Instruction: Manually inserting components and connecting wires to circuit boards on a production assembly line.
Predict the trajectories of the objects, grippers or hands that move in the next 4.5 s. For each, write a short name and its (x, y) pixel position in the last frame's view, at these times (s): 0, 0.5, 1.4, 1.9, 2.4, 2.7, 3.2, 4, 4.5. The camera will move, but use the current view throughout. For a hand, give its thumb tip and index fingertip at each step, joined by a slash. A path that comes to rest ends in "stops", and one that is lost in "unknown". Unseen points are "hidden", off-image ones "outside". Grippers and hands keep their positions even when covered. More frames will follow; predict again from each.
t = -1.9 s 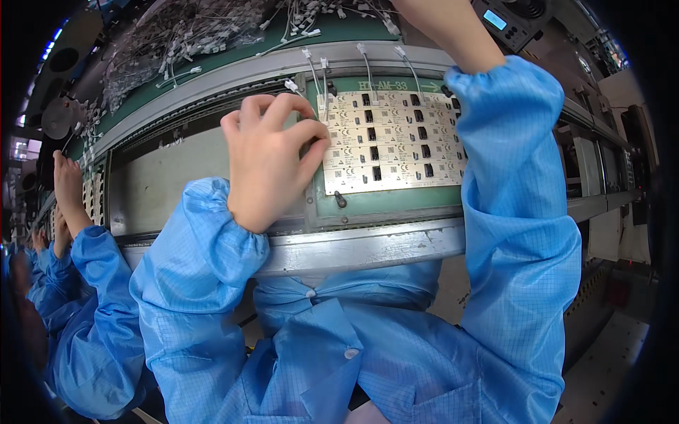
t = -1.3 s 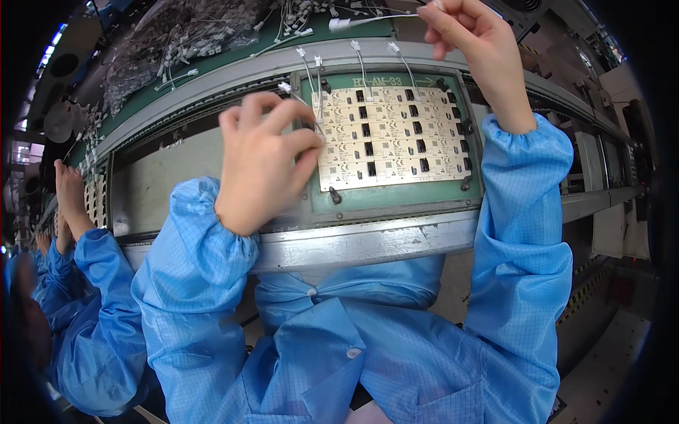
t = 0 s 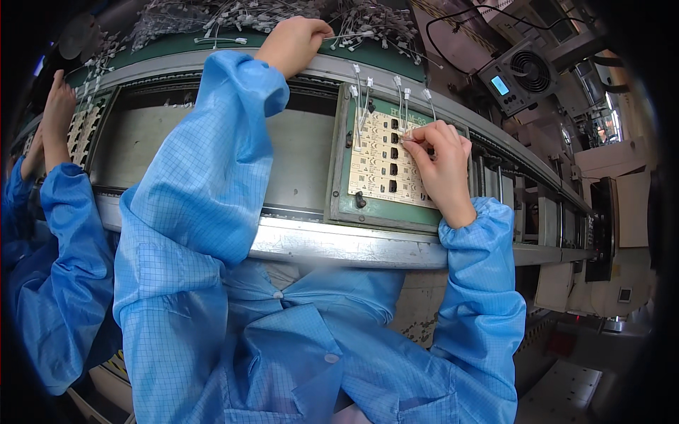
white connector wire: (337, 37) (358, 72) (379, 130) (390, 101) (361, 130) stops
white connector wire: hidden hidden (410, 50) (448, 51) (458, 61) (454, 61) (446, 62) (404, 125) (410, 132)
left hand: (320, 36)/(327, 28) (351, 60)/(366, 63) (358, 168)/(365, 160) (367, 140)/(375, 129) (345, 165)/(346, 160) (340, 163)/(341, 158) (343, 172)/(347, 166) (315, 41)/(315, 41) (326, 32)/(329, 30)
right hand: (406, 144)/(410, 141) (408, 152)/(408, 150) (424, 60)/(421, 52) (447, 60)/(445, 50) (487, 78)/(476, 64) (478, 73)/(469, 65) (487, 85)/(478, 72) (403, 157)/(409, 150) (408, 163)/(413, 160)

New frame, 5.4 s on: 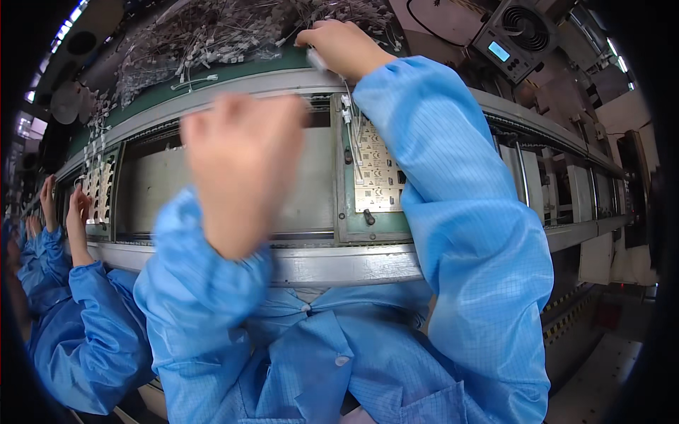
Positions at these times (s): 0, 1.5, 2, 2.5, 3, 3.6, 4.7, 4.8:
white connector wire: (314, 64) (356, 170) stops
white connector wire: hidden (469, 103) (492, 77) (441, 109) (446, 109) (424, 109) stops
left hand: (284, 125)/(289, 112) (287, 55)/(285, 42) (290, 45)/(297, 41) (280, 54)/(282, 51) (275, 21)/(276, 19) (391, 162)/(398, 156) (399, 175)/(399, 172) (396, 176)/(396, 173)
right hand: (317, 45)/(306, 42) (486, 132)/(486, 125) (509, 113)/(508, 104) (456, 144)/(457, 137) (457, 149)/(461, 144) (348, 57)/(331, 48) (494, 44)/(499, 37) (478, 49)/(486, 38)

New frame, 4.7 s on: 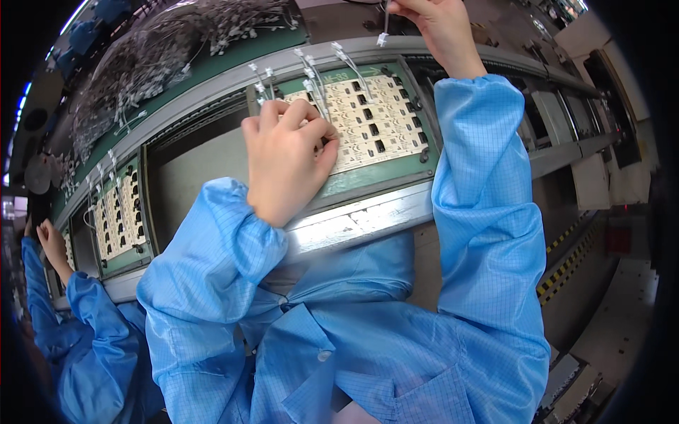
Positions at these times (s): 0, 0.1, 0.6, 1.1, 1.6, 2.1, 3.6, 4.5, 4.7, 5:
white connector wire: (386, 17) (379, 27) (360, 46) (385, 48) (372, 79) (362, 88) hidden (368, 91) stops
white connector wire: hidden hidden hidden hidden hidden hidden hidden hidden (401, 46) (375, 99)
left hand: (329, 142)/(328, 138) (326, 144)/(325, 140) (325, 144)/(324, 139) (288, 97)/(287, 83) (222, 37)/(221, 31) (242, 24)/(243, 22) (348, 158)/(348, 152) (337, 166)/(332, 162) (338, 188)/(332, 171) (223, 79)/(225, 68)
right hand: outside (376, 0)/outside (356, 11)/(350, 4) (418, 41)/(413, 41) (407, 94)/(410, 86) (396, 112)/(397, 105) (238, 7)/(238, 3) (403, 12)/(396, 12) (400, 58)/(398, 57) (388, 127)/(391, 122)

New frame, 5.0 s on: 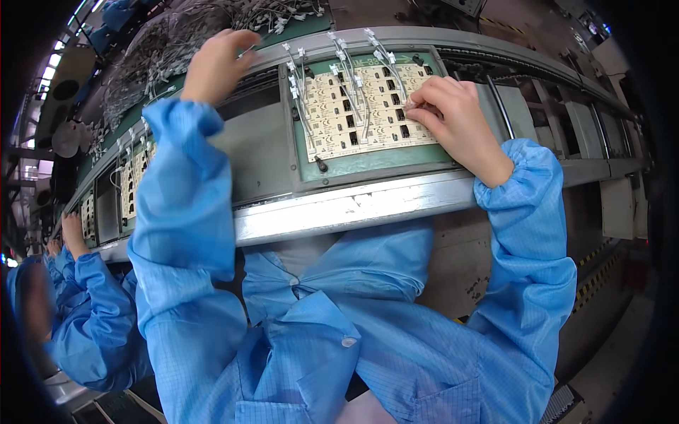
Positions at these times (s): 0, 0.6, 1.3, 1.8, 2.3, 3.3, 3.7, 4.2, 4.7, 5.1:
white connector wire: (401, 84) (407, 85) (402, 85) (415, 92) (415, 92) hidden hidden hidden hidden hidden
left hand: (256, 56)/(260, 46) (243, 53)/(245, 42) outside (408, 133)/(410, 127) (411, 131)/(417, 124) (410, 121)/(408, 113) (412, 121)/(400, 111) (417, 126)/(410, 123) (425, 153)/(411, 140) (415, 85)/(382, 51)
right hand: (412, 112)/(416, 107) (420, 115)/(423, 110) (433, 123)/(428, 119) (472, 68)/(461, 59) (476, 71)/(467, 68) (478, 65)/(468, 66) (478, 59)/(467, 57) (479, 62)/(470, 61) (467, 57)/(458, 53) (396, 36)/(376, 32)

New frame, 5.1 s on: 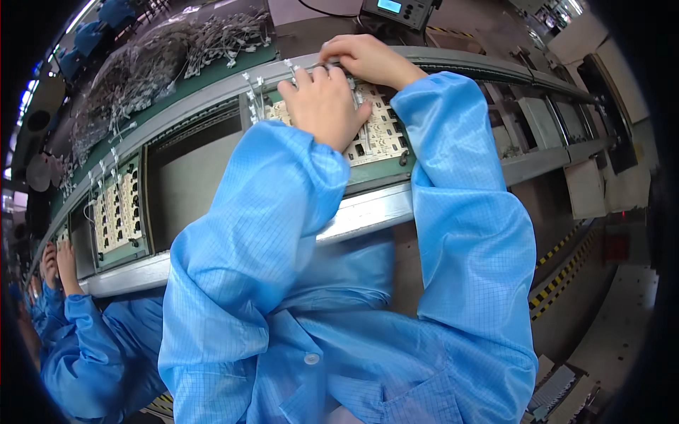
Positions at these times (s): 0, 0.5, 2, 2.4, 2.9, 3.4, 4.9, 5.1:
white connector wire: (366, 136) (366, 136) (366, 136) (366, 136) (366, 136) (366, 136) (367, 112) (370, 112)
left hand: (360, 102)/(327, 73) (360, 90)/(340, 70) (354, 83)/(358, 71) (354, 85)/(356, 83) (356, 83)/(360, 77) (355, 84)/(363, 75) (319, 69)/(314, 56) (312, 63)/(311, 53)
right hand: (341, 57)/(322, 54) (371, 57)/(367, 49) (381, 65)/(385, 60) (386, 63)/(387, 56) (385, 66)/(390, 61) (392, 63)/(388, 56) (344, 74)/(354, 68) (350, 75)/(359, 69)

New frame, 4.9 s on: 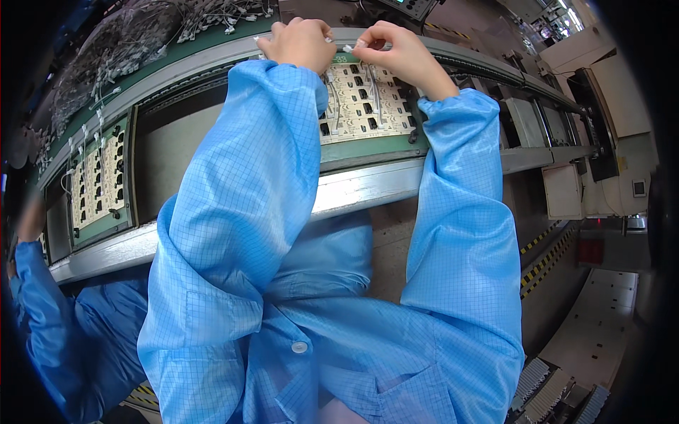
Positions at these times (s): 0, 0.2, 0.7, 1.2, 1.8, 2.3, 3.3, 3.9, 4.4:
left hand: (323, 47)/(319, 34) (318, 39)/(318, 30) (351, 42)/(350, 34) (346, 50)/(354, 32) (270, 54)/(254, 51) (281, 52)/(273, 46) (282, 52)/(285, 55) (282, 57)/(288, 57) (202, 122)/(216, 95)
right hand: (350, 54)/(359, 50) (356, 55)/(364, 51) (363, 54)/(370, 51) (359, 52)/(368, 48) (344, 41)/(347, 35) (322, 36)/(334, 34) (335, 37)/(346, 36) (322, 37)/(324, 35) (352, 44)/(342, 35)

